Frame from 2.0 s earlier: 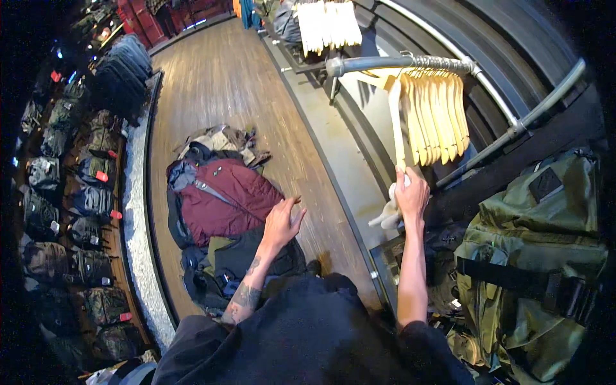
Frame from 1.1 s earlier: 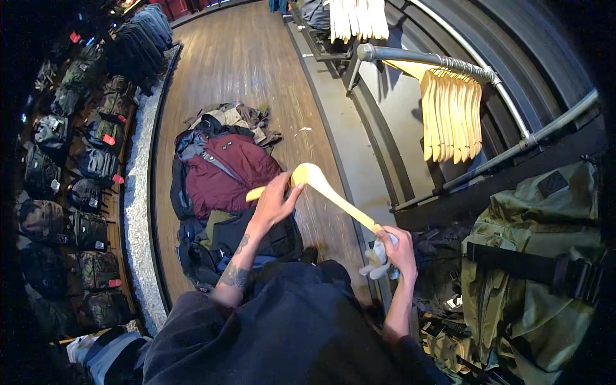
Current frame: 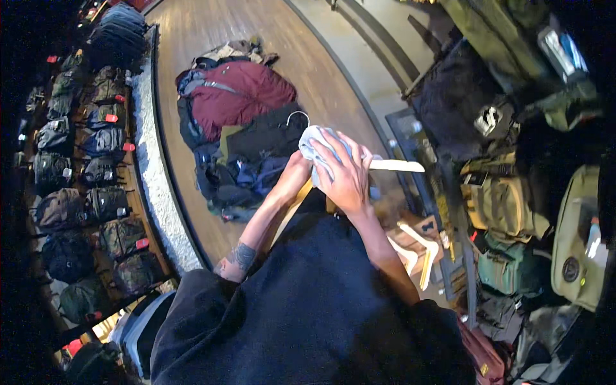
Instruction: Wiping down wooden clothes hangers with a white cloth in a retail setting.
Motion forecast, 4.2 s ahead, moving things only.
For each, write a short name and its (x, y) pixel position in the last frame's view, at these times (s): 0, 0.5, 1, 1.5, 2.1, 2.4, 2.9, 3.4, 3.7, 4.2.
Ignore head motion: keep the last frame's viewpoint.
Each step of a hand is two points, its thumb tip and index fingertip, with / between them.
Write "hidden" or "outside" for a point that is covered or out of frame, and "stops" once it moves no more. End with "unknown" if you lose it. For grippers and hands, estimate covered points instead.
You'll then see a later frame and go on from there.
wooden clothes hanger: (310, 175) (293, 217) (257, 252) (250, 279) (293, 321) (313, 342) (345, 357) (345, 347) (338, 341) (337, 342)
white cleaning cloth: (321, 149) (369, 216) (271, 257) (302, 306) (302, 340) (363, 366) (346, 373) (365, 367) (346, 361) (354, 364)
left hand: (313, 149)/(325, 147) (281, 206)/(297, 217) (249, 240)/(264, 251) (239, 268)/(253, 276) (286, 313)/(294, 318) (310, 337)/(317, 337) (344, 353)/(347, 354) (341, 344)/(347, 343) (335, 337)/(340, 338) (340, 336)/(346, 338)
right hand: (318, 166)/(314, 141) (369, 224)/(372, 208) (273, 264)/(268, 252) (307, 304)/(312, 296) (308, 339)/(312, 337) (355, 365)/(365, 366) (355, 372)/(364, 374) (349, 363)/(357, 364) (358, 362)/(366, 362) (339, 357)/(343, 357)

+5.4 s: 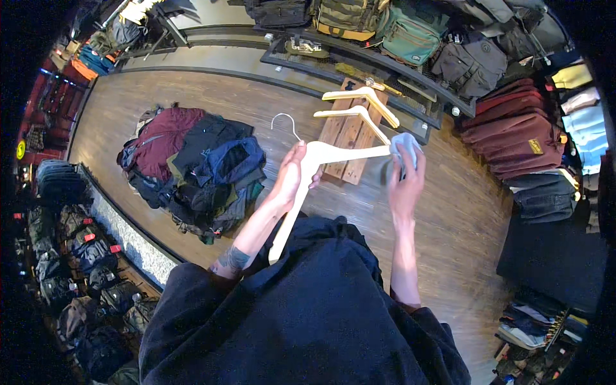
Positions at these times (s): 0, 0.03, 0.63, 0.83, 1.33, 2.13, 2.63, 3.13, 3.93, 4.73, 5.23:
wooden clothes hanger: (317, 153) (317, 154) (322, 151) (327, 152) (325, 150) (317, 154) (328, 159) (304, 141) (289, 136) (290, 139) (302, 141)
white cleaning cloth: (403, 149) (398, 150) (375, 172) (407, 150) (359, 172) (350, 164) (383, 172) (304, 205) (293, 218) (301, 191) (312, 188)
left hand: (302, 141)/(317, 150) (302, 142)/(319, 151) (310, 141)/(320, 150) (315, 141)/(325, 150) (312, 139)/(326, 148) (303, 144)/(320, 154) (321, 142)/(341, 157) (291, 130)/(319, 128) (274, 127)/(294, 117) (277, 131)/(297, 121) (287, 132)/(308, 122)
right hand: (393, 160)/(395, 144) (391, 161)/(393, 144) (396, 163)/(396, 144) (397, 164)/(397, 145) (381, 170)/(375, 148) (365, 170)/(358, 149) (356, 171)/(348, 152) (315, 230)/(290, 227) (308, 236)/(287, 236) (314, 208)/(296, 203) (321, 197)/(302, 188)

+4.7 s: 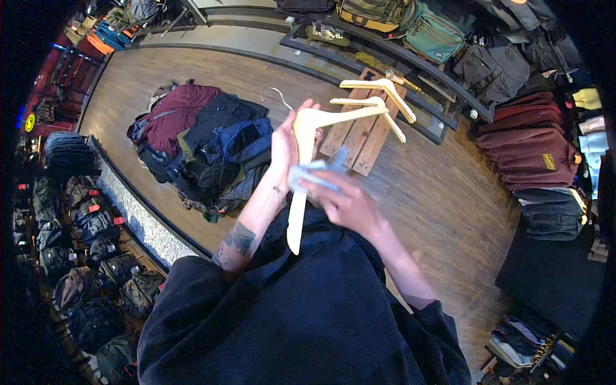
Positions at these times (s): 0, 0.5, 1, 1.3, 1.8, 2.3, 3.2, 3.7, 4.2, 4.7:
wooden clothes hanger: (307, 120) (319, 123) (307, 124) (316, 127) (309, 132) (335, 156) (319, 142) (314, 127) (311, 133) (314, 134)
white cleaning cloth: (313, 173) (324, 172) (311, 197) (322, 186) (325, 196) (351, 149) (334, 144) (310, 196) (330, 175) (330, 140)
left hand: (295, 110)/(316, 103) (305, 112)/(328, 105) (291, 113)/(310, 105) (300, 117)/(319, 109) (292, 121)/(310, 113) (320, 135)/(342, 127) (310, 126)/(324, 119) (298, 115)/(315, 109) (299, 119)/(317, 114) (301, 118)/(321, 112)
right hand: (324, 193)/(306, 185) (332, 182)/(314, 171) (312, 222)/(292, 219) (327, 195)/(309, 185) (318, 228)/(303, 225) (354, 167)/(344, 149) (341, 163)/(330, 148) (324, 210)/(305, 205) (323, 213)/(306, 212) (335, 157)/(321, 145)

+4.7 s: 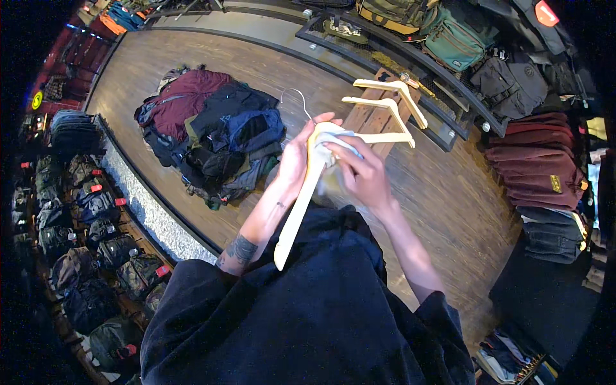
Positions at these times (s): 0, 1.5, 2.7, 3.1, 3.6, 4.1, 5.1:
wooden clothes hanger: (320, 138) (312, 141) (305, 154) (326, 168) (324, 157) (331, 168) (365, 194)
white cleaning cloth: (336, 146) (325, 200) (334, 209) (386, 186) (381, 168) (381, 171) (413, 212)
left hand: (307, 120)/(329, 115) (296, 119)/(320, 124) (308, 126)/(305, 134) (321, 163)/(327, 164) (314, 148)/(325, 152) (327, 159)/(334, 160) (361, 188)/(362, 191)
right hand: (339, 164)/(326, 151) (324, 212)/(320, 202) (331, 211)/(337, 195) (375, 190)/(382, 177) (343, 184)/(332, 150) (354, 194)/(344, 165) (400, 221)/(404, 197)

